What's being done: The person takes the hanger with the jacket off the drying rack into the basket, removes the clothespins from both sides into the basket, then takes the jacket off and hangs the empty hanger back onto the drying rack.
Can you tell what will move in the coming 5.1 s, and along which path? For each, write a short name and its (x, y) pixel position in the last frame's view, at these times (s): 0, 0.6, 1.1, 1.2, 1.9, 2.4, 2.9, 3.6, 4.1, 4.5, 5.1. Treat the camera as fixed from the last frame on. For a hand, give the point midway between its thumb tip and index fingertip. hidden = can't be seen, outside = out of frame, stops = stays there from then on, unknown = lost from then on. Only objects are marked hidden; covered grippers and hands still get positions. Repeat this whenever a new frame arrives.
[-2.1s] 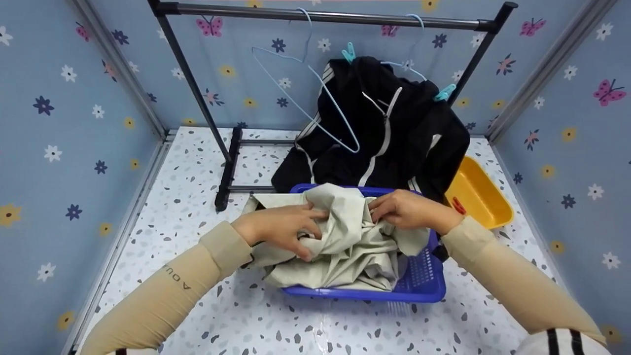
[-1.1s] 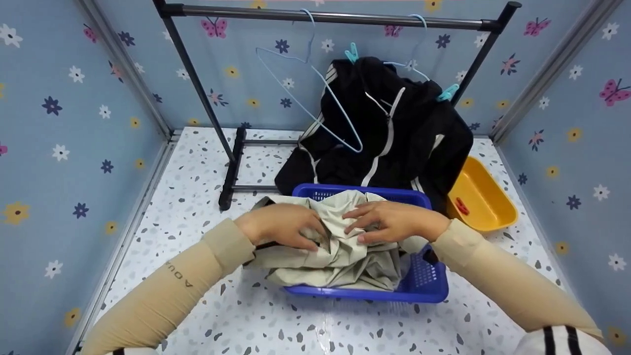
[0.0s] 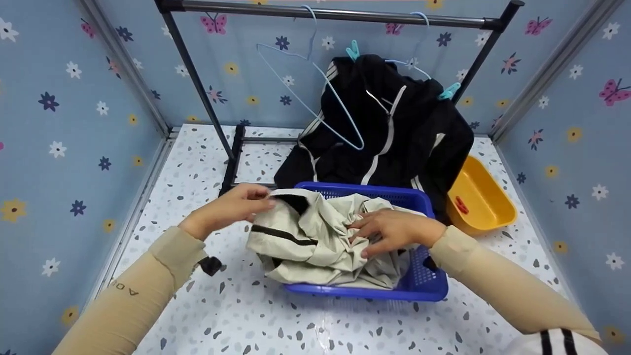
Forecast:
beige jacket: (329, 241) (348, 247) (346, 245) (346, 245) (358, 243) (358, 244) (358, 245) (346, 244) (331, 242) stops
blue plastic basket: (366, 247) (366, 247) (366, 247) (366, 247) (366, 247) (366, 247) (366, 247) (357, 242) (338, 241) stops
left hand: (271, 205) (334, 240) (305, 237) (294, 240) (326, 252) (334, 247) (340, 253) (324, 254) (305, 253) (307, 246) (309, 222)
right hand: (351, 243) (346, 219) (353, 239) (354, 239) (365, 212) (372, 213) (368, 243) (348, 239) (331, 239) (336, 232) (354, 204)

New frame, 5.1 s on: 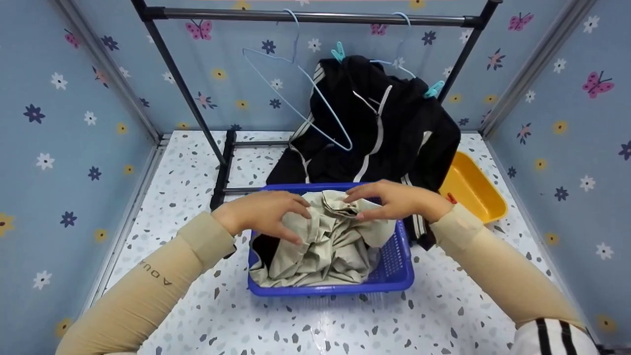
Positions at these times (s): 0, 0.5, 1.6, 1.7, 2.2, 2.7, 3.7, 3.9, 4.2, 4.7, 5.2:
black jacket with white stripes: (375, 133) (375, 133) (375, 133) (375, 133) (375, 133) (377, 136) (385, 139) (387, 139) (388, 139) (389, 138) (389, 131)
light blue hanger: (395, 64) (395, 64) (395, 64) (395, 64) (395, 64) (396, 64) (397, 65) (399, 64) (400, 65) (399, 63) (402, 51)
teal clothespin: (434, 90) (434, 90) (434, 90) (434, 90) (434, 90) (434, 90) (443, 87) (445, 85) (446, 84) (447, 81) (452, 69)
left hand: (300, 225) (314, 192) (317, 131) (319, 124) (337, 103) (349, 86) (358, 66) (355, 67) (353, 68) (346, 70) (344, 59)
right hand: (344, 205) (362, 182) (411, 132) (417, 126) (435, 101) (430, 95) (438, 95) (441, 94) (443, 94) (444, 91) (447, 80)

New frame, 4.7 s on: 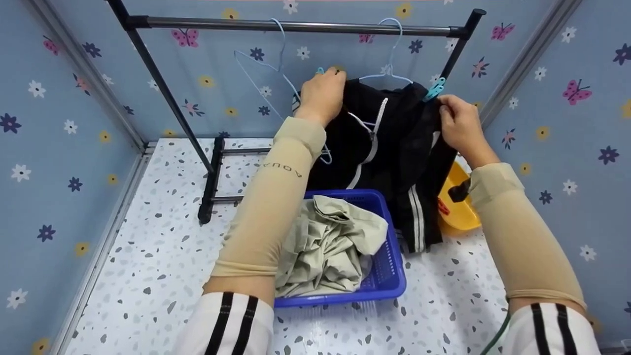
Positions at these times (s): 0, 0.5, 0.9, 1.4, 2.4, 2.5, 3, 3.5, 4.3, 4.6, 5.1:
black jacket with white stripes: (379, 146) (378, 139) (378, 135) (373, 137) (377, 142) (375, 143) (359, 145) (340, 140) (332, 162) (333, 175) (329, 195)
light blue hanger: (387, 72) (390, 60) (393, 51) (393, 59) (406, 64) (404, 64) (382, 64) (354, 60) (337, 96) (335, 121) (324, 156)
teal clothespin: (435, 90) (439, 78) (444, 71) (445, 78) (461, 83) (459, 84) (440, 82) (414, 74) (398, 108) (391, 133) (377, 165)
teal clothespin: (320, 70) (318, 56) hidden hidden (321, 63) (318, 64) (295, 68) (262, 67) (247, 110) (250, 138) (250, 175)
left hand: (335, 79) (333, 67) (337, 55) (333, 60) (307, 74) (304, 77) (280, 80) (247, 84) (233, 129) (237, 153) (240, 186)
right hand: (432, 99) (434, 88) (437, 83) (439, 89) (451, 97) (450, 97) (431, 94) (410, 88) (394, 122) (388, 145) (375, 176)

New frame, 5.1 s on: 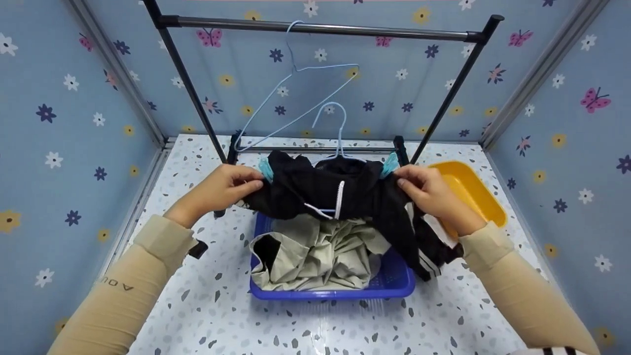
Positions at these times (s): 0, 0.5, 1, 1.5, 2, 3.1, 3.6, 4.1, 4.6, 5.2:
black jacket with white stripes: (342, 192) (340, 206) stops
light blue hanger: (339, 154) (338, 180) (335, 180) stops
teal clothespin: (390, 165) (384, 190) (381, 189) (380, 189) (380, 190) (394, 185) (418, 180) (441, 174) (456, 178) (465, 183)
teal clothespin: (266, 170) (267, 193) stops
left hand: (257, 180) (259, 203) stops
right hand: (388, 176) (381, 198) (379, 185) (375, 185) (375, 187) (391, 178) (409, 172) (430, 169) (446, 171) (455, 178)

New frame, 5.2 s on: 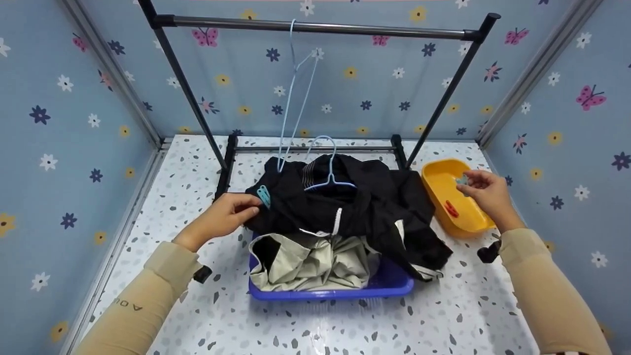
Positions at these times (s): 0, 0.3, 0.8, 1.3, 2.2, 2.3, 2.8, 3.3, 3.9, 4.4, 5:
teal clothespin: (462, 181) (462, 189) (459, 195) (453, 203) (451, 210) stops
right hand: (452, 177) (453, 182) (448, 190) (446, 198) (448, 185) (448, 182) (445, 170) (434, 165) (403, 167) (379, 171) (353, 175)

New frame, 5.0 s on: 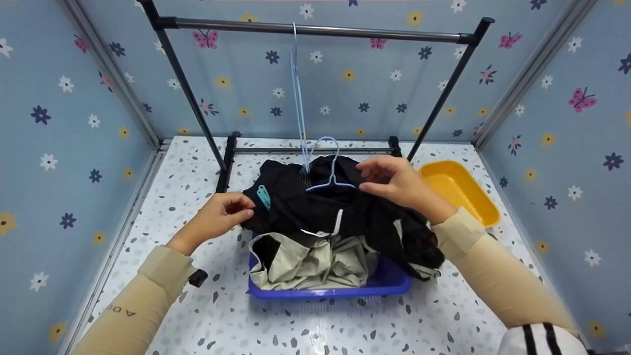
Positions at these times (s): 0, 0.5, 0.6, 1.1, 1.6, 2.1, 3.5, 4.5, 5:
light blue hanger: (332, 180) (331, 180) (329, 181) (334, 162) (336, 166) (335, 176) (333, 179) (335, 160) (334, 154)
teal clothespin: (263, 196) (263, 196) (263, 196) (263, 196) (263, 196) (264, 194) (264, 192) (287, 187) (311, 182)
right hand: (352, 174) (326, 182) (320, 184) (294, 188) (274, 184) (260, 185) (256, 185) (280, 184) (303, 180)

